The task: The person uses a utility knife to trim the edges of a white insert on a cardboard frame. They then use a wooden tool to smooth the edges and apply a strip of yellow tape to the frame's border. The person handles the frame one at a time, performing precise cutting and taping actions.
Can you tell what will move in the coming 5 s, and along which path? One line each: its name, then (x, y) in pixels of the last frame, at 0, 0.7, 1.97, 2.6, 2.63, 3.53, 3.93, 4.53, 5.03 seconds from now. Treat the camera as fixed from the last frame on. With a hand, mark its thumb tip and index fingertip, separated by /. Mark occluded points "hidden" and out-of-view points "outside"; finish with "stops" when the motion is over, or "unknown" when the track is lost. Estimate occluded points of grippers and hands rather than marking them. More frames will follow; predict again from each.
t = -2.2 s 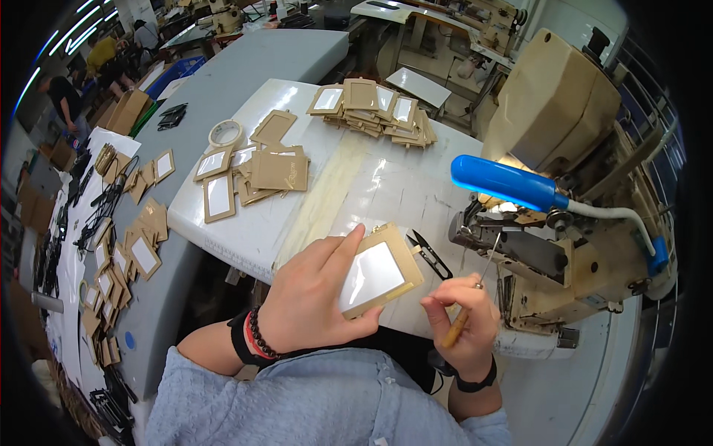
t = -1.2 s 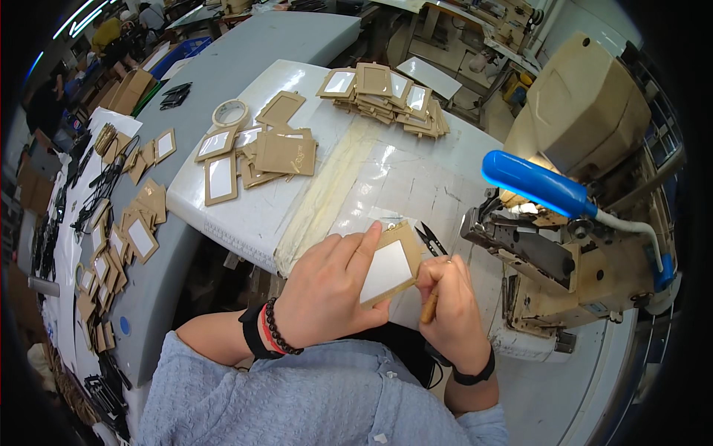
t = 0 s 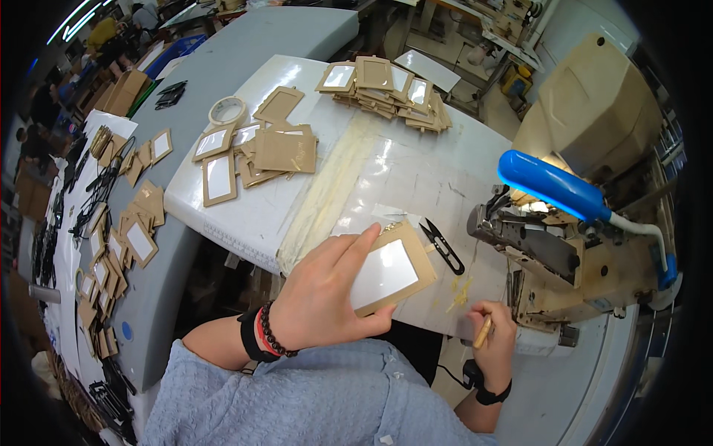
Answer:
tan card holder frame with white window: (388, 269) (396, 262) (416, 292) (415, 291) (415, 291) (420, 300) (422, 298) (421, 303) (417, 314)
wooden-handled awl: (487, 323) (463, 301) hidden hidden hidden hidden hidden hidden hidden
left hand: (382, 305)/(381, 225) (389, 312)/(401, 267) (395, 336)/(413, 314) (398, 334)/(413, 309) (398, 334)/(413, 309) (398, 338)/(411, 325) (397, 338)/(413, 331) (395, 318)/(400, 334) (395, 292)/(378, 345)
right hand: (474, 314)/(481, 308) (424, 291)/(444, 275) (416, 337)/(418, 305) (418, 333)/(418, 303) (419, 333)/(418, 303) (417, 327)/(420, 311) (405, 319)/(420, 318) (394, 321)/(416, 320) (389, 332)/(424, 344)

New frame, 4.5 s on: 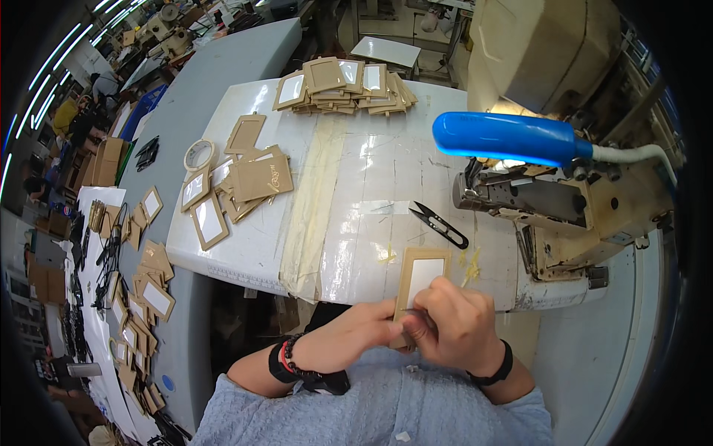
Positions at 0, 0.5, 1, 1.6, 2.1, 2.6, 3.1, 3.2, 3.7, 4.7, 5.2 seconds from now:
left hand: (400, 313)/(412, 327) (393, 288)/(391, 343) (397, 282)/(404, 333) (392, 277)/(409, 324) (399, 281)/(409, 323) (405, 284)/(399, 323) (406, 283)/(404, 330) (405, 283)/(403, 331) (407, 284)/(399, 334) (403, 273)/(415, 314) (408, 276)/(412, 316)
right hand: (399, 317)/(422, 311) (397, 329)/(436, 332) (413, 324)/(432, 322) (429, 337)/(421, 307) (431, 330)/(421, 309) (419, 320)/(422, 317) (409, 322)/(424, 322) (403, 328)/(426, 324) (400, 332)/(436, 332) (435, 328)/(425, 307) (434, 326)/(425, 309)

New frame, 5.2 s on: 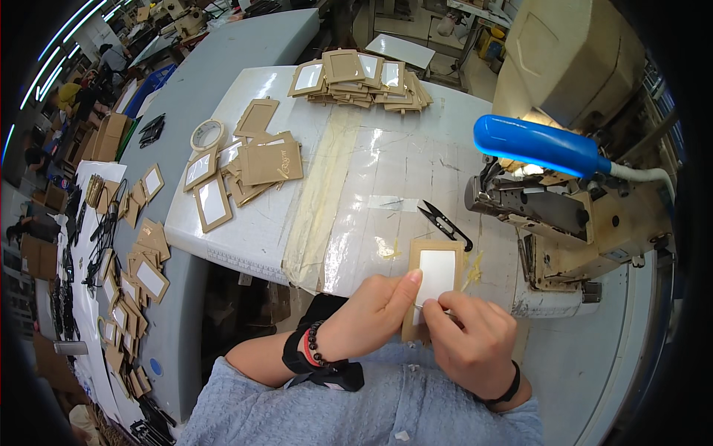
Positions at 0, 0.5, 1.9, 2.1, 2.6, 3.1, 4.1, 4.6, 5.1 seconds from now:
tan card holder frame with white window: (433, 287) (435, 293) (433, 286) (439, 277) (438, 270) stops
left hand: (417, 272)/(416, 313) (421, 279)/(414, 322) (401, 258)/(431, 282) (406, 281)/(433, 285) (416, 306)/(431, 285) (417, 306)/(433, 281) (416, 307)/(435, 287) (414, 308)/(430, 286) (416, 312)/(433, 280)
right hand: (439, 325)/(432, 307) (419, 322)/(435, 321) (454, 301)/(469, 270) (457, 293)/(473, 262) (444, 306)/(445, 295) (445, 309)/(444, 294) (436, 304)/(441, 298) (441, 302)/(447, 295) (439, 302)/(446, 295)

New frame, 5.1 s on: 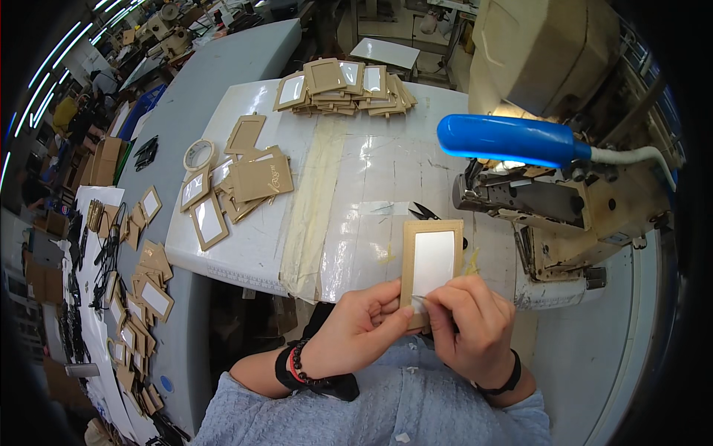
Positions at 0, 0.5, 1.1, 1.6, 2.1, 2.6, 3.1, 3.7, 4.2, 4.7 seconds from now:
wooden-handled awl: hidden hidden (500, 294) (465, 330) (463, 328) (458, 337) (469, 312) (468, 328) stops
left hand: (410, 315)/(426, 282) (401, 298)/(418, 286) (403, 292)/(423, 282) (404, 296)/(424, 281) (404, 297)/(421, 281) (404, 294)/(423, 285) (397, 305)/(412, 295) (392, 301)/(413, 281) stops
right hand: (433, 303)/(438, 296) (438, 306)/(438, 298) (489, 300)/(462, 264) (436, 315)/(421, 308) (434, 313)/(421, 308) (429, 316)/(422, 311) (434, 301)/(422, 309) (441, 316)/(425, 318) (432, 316)/(417, 314) (435, 317)/(417, 315)

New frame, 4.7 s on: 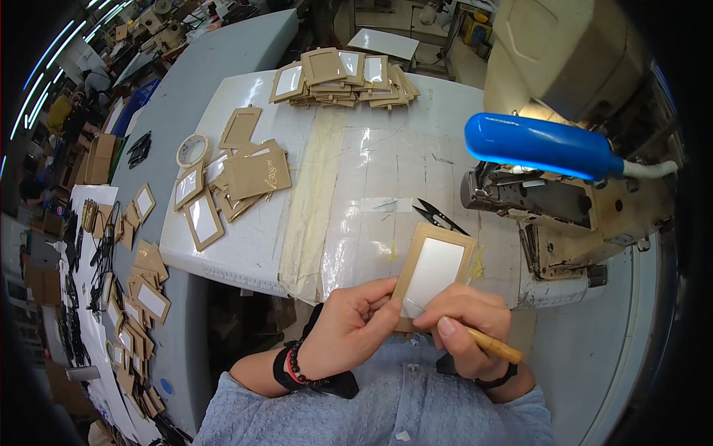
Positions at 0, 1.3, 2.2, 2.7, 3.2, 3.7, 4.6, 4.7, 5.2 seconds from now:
tan card holder frame with white window: (435, 275) (419, 273) (435, 261) (437, 261) (431, 261) (431, 263) (434, 266) (433, 264) (437, 298)
black thread snips: (441, 219) (438, 218) (447, 295) (444, 296) (443, 295) (440, 297) (444, 295) (447, 293) (507, 290)
left hand: (397, 303)/(415, 281) (382, 289)/(395, 269) (403, 302)/(411, 265) (403, 304)/(411, 266) (402, 310)/(408, 267) (396, 314)/(405, 268) (403, 315)/(412, 269) (400, 313)/(410, 269) (395, 300)/(404, 274)
right hand: (444, 324)/(425, 322) (453, 240)/(450, 223) (432, 306)/(463, 306) (430, 303)/(461, 307) (429, 302)/(454, 304) (431, 305)/(459, 303) (430, 303)/(461, 300) (439, 302)/(461, 299) (455, 302)/(473, 270)

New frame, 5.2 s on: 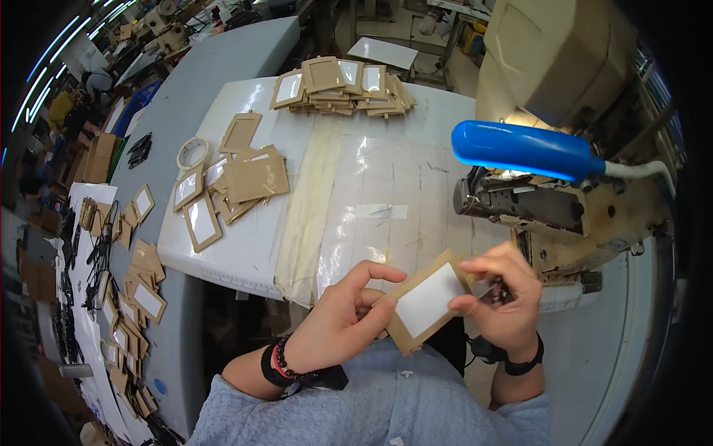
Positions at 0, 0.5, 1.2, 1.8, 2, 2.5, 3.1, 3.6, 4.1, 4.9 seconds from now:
tan card holder frame with white window: (429, 301) (409, 343) (413, 293) (386, 316) (386, 317) (386, 321) (385, 317) (328, 285) (326, 275) (334, 279)
black thread snips: (497, 291) (416, 312) (484, 265) (451, 300) (448, 302) (445, 305) (441, 303) (417, 237) stops
strip of yellow tape: (473, 271) (473, 271) (473, 271) (473, 271) (473, 271) (473, 271) (473, 271) (467, 279) (463, 284) hidden
left hand: (388, 303)/(397, 278) (391, 304)/(397, 272) (376, 280)/(389, 248) (387, 297)/(398, 284) (389, 298)/(400, 287) (390, 304)/(397, 286) (385, 299)/(392, 281) (320, 266)/(324, 254) (322, 261)/(323, 254) (336, 267)/(325, 245)
right hand: (447, 304)/(464, 273) (426, 319)/(419, 304) (439, 288)/(435, 291) (444, 315)/(462, 289) (440, 314)/(458, 293) (439, 314)/(457, 296) (435, 307)/(450, 293) (438, 266)/(442, 243) (464, 272)/(470, 268) (458, 243)/(461, 231)

